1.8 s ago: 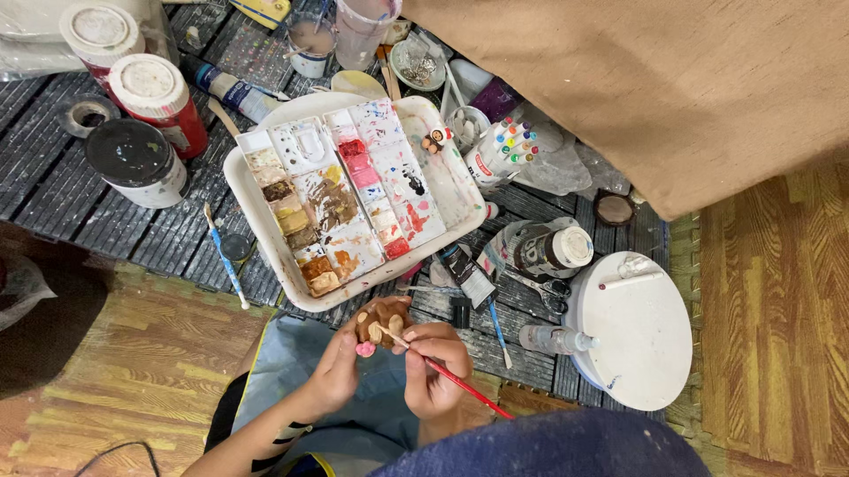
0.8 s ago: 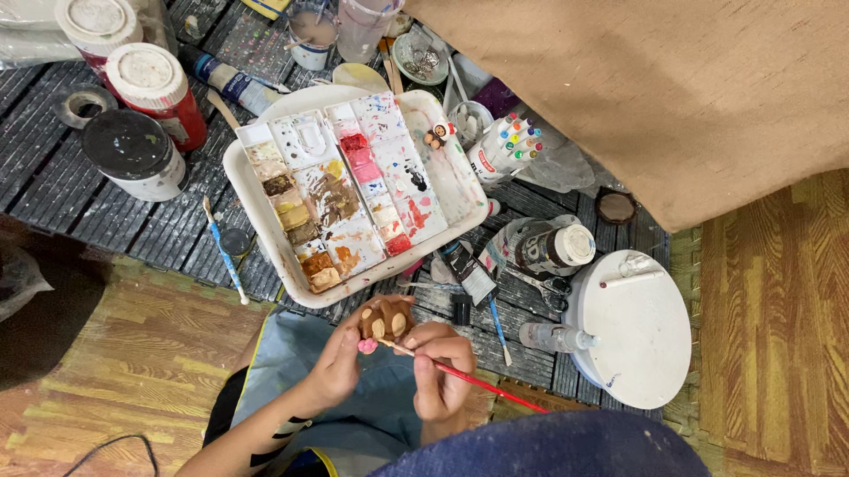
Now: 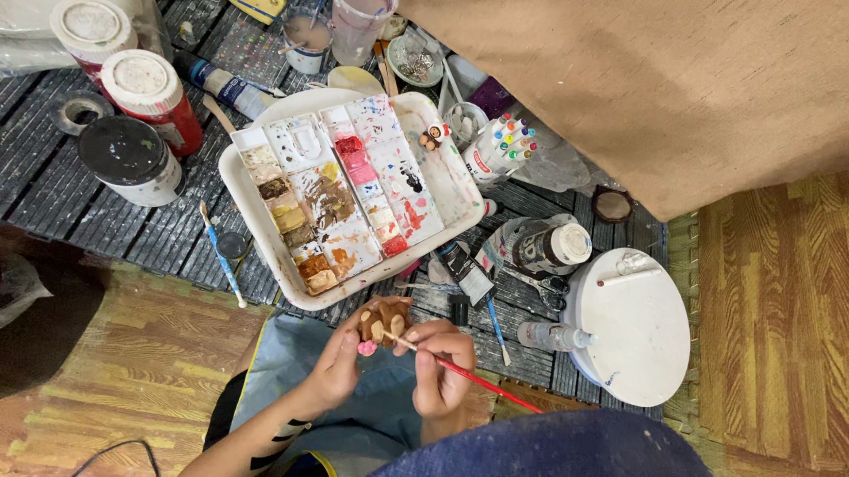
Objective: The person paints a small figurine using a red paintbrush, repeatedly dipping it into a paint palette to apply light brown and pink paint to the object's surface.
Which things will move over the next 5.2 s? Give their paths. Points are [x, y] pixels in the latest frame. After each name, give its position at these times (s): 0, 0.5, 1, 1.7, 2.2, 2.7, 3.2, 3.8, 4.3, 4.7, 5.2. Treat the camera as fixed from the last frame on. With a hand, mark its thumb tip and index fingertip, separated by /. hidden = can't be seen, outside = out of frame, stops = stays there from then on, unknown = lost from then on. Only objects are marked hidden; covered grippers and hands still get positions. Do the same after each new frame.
brown figurine with pink flower: [383, 326] [385, 328] [371, 340] [376, 341] [379, 341] stops
red paintbrush: [463, 372] [461, 371] [489, 357] [470, 322] [466, 317] [466, 314] [478, 310] [469, 313] [471, 310] stops
left hand: [351, 330]/[389, 296] [351, 334]/[395, 302] [343, 311]/[400, 331] [353, 311]/[395, 344] [356, 310]/[396, 346] stops
right hand: [424, 350]/[427, 345] [427, 351]/[430, 346] [444, 346]/[440, 344] [413, 331]/[412, 327] [415, 330]/[411, 329] [417, 327]/[413, 325] [428, 318]/[423, 318] [421, 320]/[418, 320] [420, 324]/[416, 325] [424, 314]/[420, 314] [424, 314]/[418, 315]

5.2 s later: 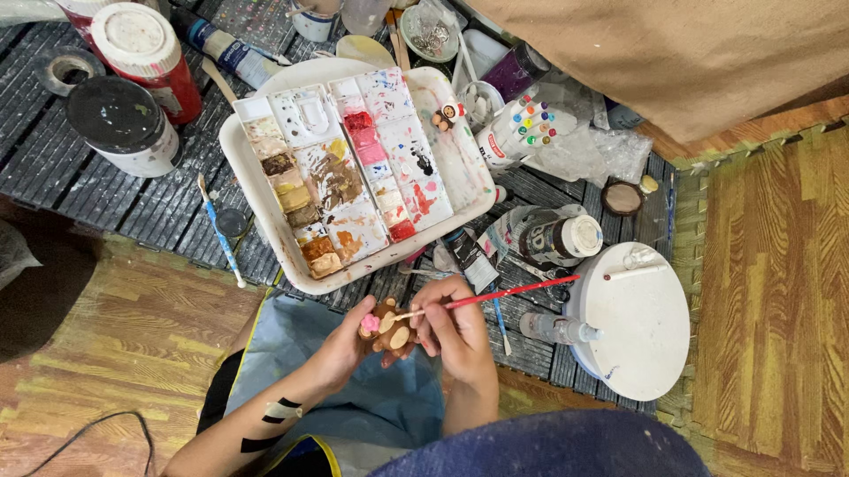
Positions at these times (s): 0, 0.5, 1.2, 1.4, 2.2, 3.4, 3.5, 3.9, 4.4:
brown figurine with pink flower: [389, 327] [376, 320] [187, 300] [209, 296] [362, 305] [363, 301] [363, 303] [311, 282] [255, 276]
red paintbrush: [486, 297] [498, 284] [412, 263] [437, 272] [465, 351] [469, 338] [472, 339] [469, 284] [427, 257]
left hand: [368, 296]/[405, 328] [352, 290]/[397, 332] [130, 283]/[222, 283] [158, 276]/[245, 285] [364, 336]/[358, 263] [367, 325]/[352, 277] [366, 327]/[350, 278] [326, 310]/[294, 264] [276, 297]/[217, 237]
right hand: [434, 304]/[427, 305] [458, 279]/[453, 282] [357, 267]/[366, 263] [379, 269]/[385, 264] [415, 332]/[423, 327] [413, 324]/[423, 318] [412, 321]/[420, 316] [411, 269]/[413, 263] [381, 257]/[386, 256]

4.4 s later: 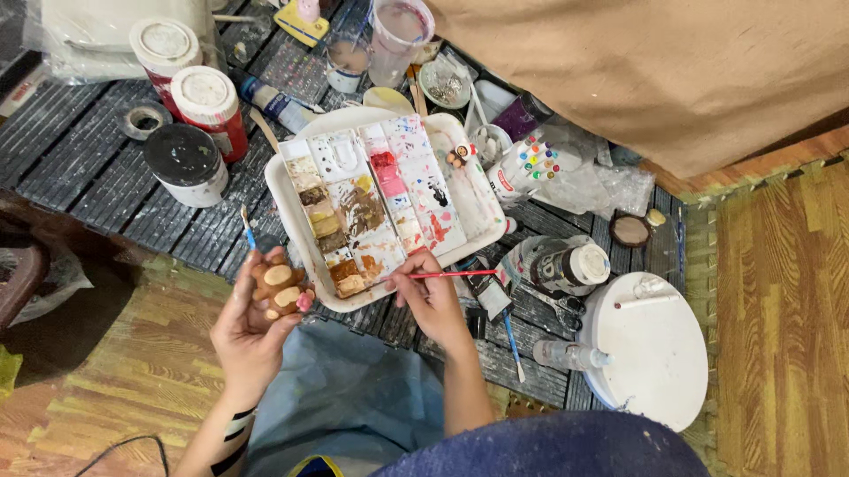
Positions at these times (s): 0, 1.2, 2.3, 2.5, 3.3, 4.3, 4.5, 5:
brown figurine with pink flower: [283, 288] [285, 285] [390, 324] [395, 326] [397, 326] [399, 331] stops
red paintbrush: [439, 276] [444, 283] [494, 343] [497, 338] [498, 335] [503, 339] stops
left hand: [299, 308]/[251, 251] [298, 308]/[261, 250] [403, 349]/[379, 302] [406, 349]/[382, 302] [408, 351]/[384, 305] [407, 353]/[384, 310] stops
right hand: [396, 275]/[401, 274] [402, 283]/[407, 278] [464, 340]/[450, 336] [467, 337]/[453, 335] [465, 334]/[451, 329] [467, 335]/[456, 329] [479, 334]/[465, 329] [476, 336]/[463, 332]

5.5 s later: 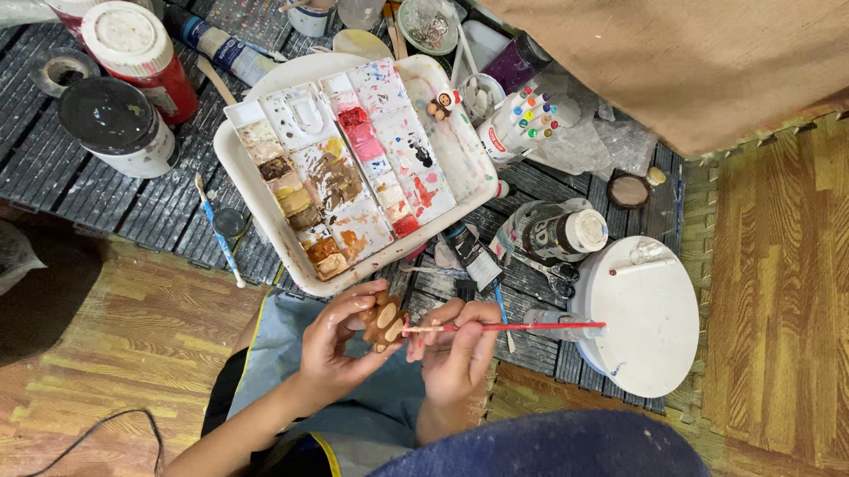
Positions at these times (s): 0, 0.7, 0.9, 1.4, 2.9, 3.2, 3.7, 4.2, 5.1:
brown figurine with pink flower: [386, 322] [373, 334] [374, 328] [377, 329] [378, 334] stops
red paintbrush: [504, 327] [508, 315] [484, 310] [476, 306] [484, 299] [477, 300] [487, 297] [479, 301] [478, 306]
left hand: [395, 346]/[371, 298] [351, 329]/[407, 319] [346, 309]/[395, 327] [341, 310]/[398, 330] [349, 304]/[403, 329] [352, 304]/[398, 336] stops
right hand: [477, 329]/[461, 322] [469, 329]/[452, 328] [437, 323]/[425, 324] [423, 314]/[413, 312] [441, 309]/[430, 310] [431, 311]/[422, 309] [439, 308]/[432, 306] [435, 311]/[424, 313] [428, 315]/[419, 315]

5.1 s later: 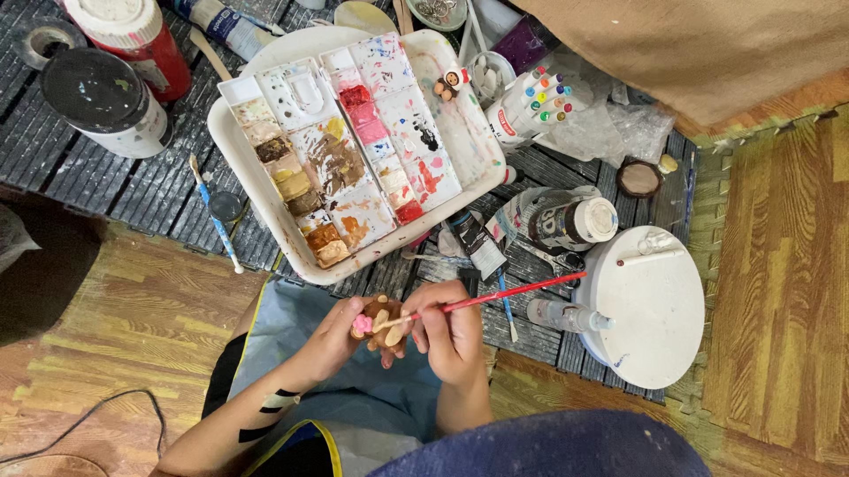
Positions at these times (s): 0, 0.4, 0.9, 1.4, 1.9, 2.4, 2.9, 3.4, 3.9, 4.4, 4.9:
brown figurine with pink flower: [382, 325] [381, 325] [385, 309] [384, 312] [388, 310] [391, 311] [301, 283] [139, 298] [226, 287] [260, 291] [266, 289]
red paintbrush: [483, 298] [483, 297] [521, 300] [511, 329] [498, 341] [506, 341] [504, 285] [444, 277] [439, 260] [426, 258] [427, 264]
left hand: [356, 295]/[402, 320] [355, 295]/[403, 320] [350, 302]/[409, 294] [390, 344]/[383, 271] [402, 327]/[375, 283] [405, 329]/[379, 285] [319, 314]/[286, 251] [67, 303]/[171, 268] [175, 278]/[258, 262] [214, 288]/[279, 264] [225, 284]/[284, 263]
right hand: [431, 306]/[422, 306] [438, 306]/[426, 305] [495, 295]/[482, 298] [479, 321]/[478, 319] [446, 329]/[446, 326] [449, 323]/[448, 322] [462, 259]/[456, 258] [392, 260]/[397, 254] [409, 249]/[401, 246] [397, 256]/[398, 251] [393, 262]/[398, 256]

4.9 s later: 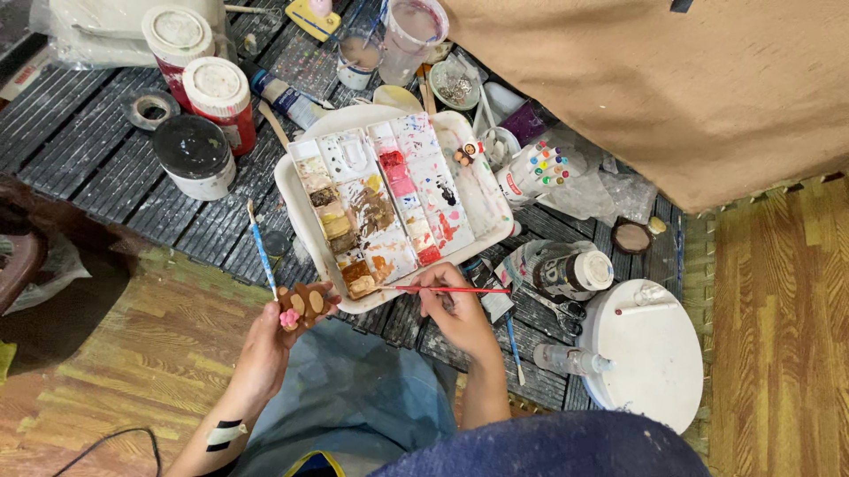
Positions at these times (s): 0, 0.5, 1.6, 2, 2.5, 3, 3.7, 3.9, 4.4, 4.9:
red paintbrush: [447, 289] [448, 286] [453, 271] [445, 272] [432, 284] [435, 275] [435, 280] [430, 280] [422, 284] [437, 287]
left hand: [271, 297]/[320, 286] [272, 296]/[321, 286] [278, 300]/[325, 290] [278, 309]/[325, 294] stops
right hand: [417, 287]/[422, 281] [417, 286]/[419, 280] [423, 271]/[423, 266] [412, 278]/[414, 276] [399, 289]/[402, 290] [398, 273]/[400, 274] [400, 280]/[406, 279] [398, 278]/[405, 275] [383, 280]/[384, 275] [395, 278]/[398, 272]

